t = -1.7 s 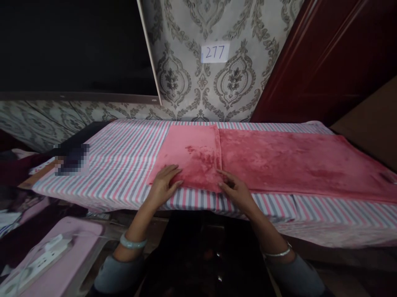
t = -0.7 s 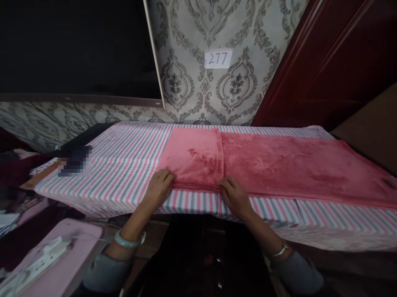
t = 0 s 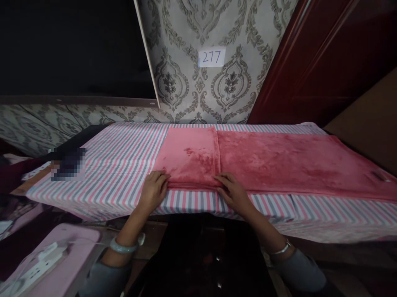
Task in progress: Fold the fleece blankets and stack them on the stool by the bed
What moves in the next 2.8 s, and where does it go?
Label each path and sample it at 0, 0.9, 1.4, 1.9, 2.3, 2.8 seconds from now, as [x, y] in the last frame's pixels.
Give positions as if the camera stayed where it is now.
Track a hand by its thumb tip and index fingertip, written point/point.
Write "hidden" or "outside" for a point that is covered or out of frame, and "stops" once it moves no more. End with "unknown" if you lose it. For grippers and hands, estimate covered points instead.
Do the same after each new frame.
left hand: [166, 182]/[171, 178] [168, 182]/[173, 180] [190, 184]/[192, 167] [190, 189]/[194, 173] [189, 189]/[192, 174] [174, 175]/[172, 163]
right hand: [219, 187]/[213, 178] [220, 184]/[215, 182] [201, 181]/[202, 165] [199, 181]/[200, 164] [190, 175]/[188, 163] unknown

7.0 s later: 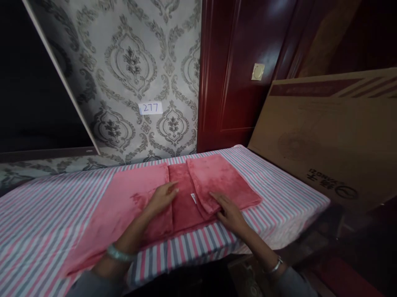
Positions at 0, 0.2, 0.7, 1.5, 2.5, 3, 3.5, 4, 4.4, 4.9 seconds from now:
left hand: [178, 190]/[179, 183] [189, 171]/[183, 168] [190, 164]/[189, 158] [189, 172]/[185, 164] unknown
right hand: [221, 214]/[209, 195] [220, 215]/[207, 200] [214, 209]/[204, 197] [208, 218]/[199, 206] [203, 210]/[198, 202] [204, 161]/[204, 155] [204, 166]/[204, 161] [206, 164]/[205, 160] [214, 181]/[212, 173] [214, 180]/[212, 172]

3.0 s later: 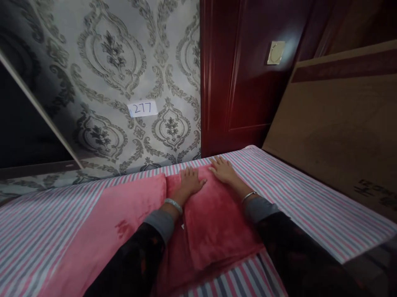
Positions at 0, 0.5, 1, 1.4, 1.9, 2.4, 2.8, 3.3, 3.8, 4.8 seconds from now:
pink fleece blanket: [181, 227] [181, 227] [181, 227] [181, 227] [181, 227] [181, 227] [181, 227] [181, 227] [181, 227] [178, 218]
left hand: [205, 179]/[197, 168] [205, 182]/[194, 172] [203, 181]/[195, 173] [220, 214]/[211, 192] [217, 213]/[211, 191] [227, 254]/[218, 221] [222, 259]/[217, 233] [95, 279]/[100, 249] [120, 288]/[127, 253] [196, 288]/[198, 248]
right hand: [210, 169]/[210, 161] [211, 175]/[211, 168] [212, 173]/[211, 167] [224, 196]/[221, 184] [223, 194]/[221, 183] [223, 220]/[222, 202] [231, 219]/[227, 202] [204, 253]/[199, 230] [200, 242]/[197, 218] [271, 210]/[274, 200]

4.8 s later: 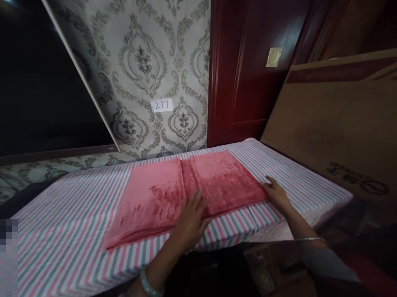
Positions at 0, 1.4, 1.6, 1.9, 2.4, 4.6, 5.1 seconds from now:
pink fleece blanket: [189, 190] hidden [166, 194] [153, 203] [160, 196] [158, 198] [180, 202]
left hand: [206, 219]/[207, 199] [186, 191]/[187, 183] [138, 176]/[147, 175] [121, 188]/[135, 187] [134, 195]/[136, 192] [127, 201]/[130, 205] [153, 223]/[157, 212]

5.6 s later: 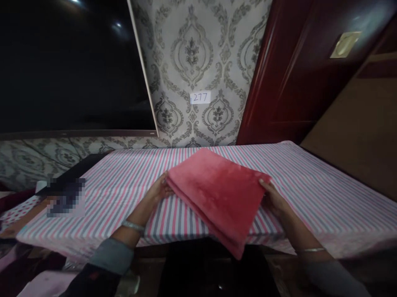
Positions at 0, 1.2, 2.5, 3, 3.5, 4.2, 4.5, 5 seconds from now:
pink fleece blanket: [218, 196] [203, 184] stops
left hand: [171, 172]/[174, 178] [165, 187]/[160, 182] [169, 175]/[168, 178] [171, 171]/[166, 170] [172, 162]/[168, 157] [187, 166]/[181, 159] [188, 166]/[181, 159] [197, 178]/[190, 165]
right hand: [256, 179]/[253, 178] [252, 181]/[246, 180] [240, 177]/[237, 167] [235, 178]/[233, 165] [231, 167]/[231, 156] [211, 166]/[216, 159] [212, 166]/[216, 159] [204, 162]/[202, 155]

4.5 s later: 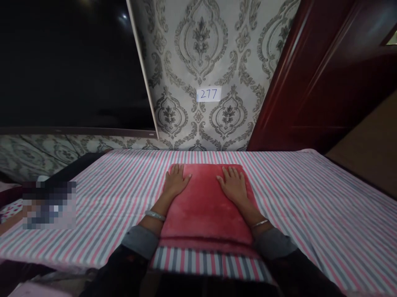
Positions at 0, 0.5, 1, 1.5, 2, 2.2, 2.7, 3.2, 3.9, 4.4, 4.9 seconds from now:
left hand: [190, 174]/[183, 165] [200, 192]/[193, 174] [203, 202]/[195, 185] [197, 203]/[193, 186] [185, 207]/[181, 190] [187, 206]/[184, 191] [217, 234]/[214, 211] [216, 234]/[214, 211] [205, 225]/[211, 215] [228, 214]/[223, 194] [226, 249]/[223, 220]
right hand: [218, 176]/[224, 167] [209, 172]/[208, 163] [202, 185]/[201, 174] [216, 194]/[216, 179] [230, 205]/[228, 190] [229, 205]/[228, 192] [222, 222]/[219, 205] [223, 222]/[218, 206] [237, 218]/[226, 205] [223, 187]/[215, 178] [221, 187]/[214, 177]

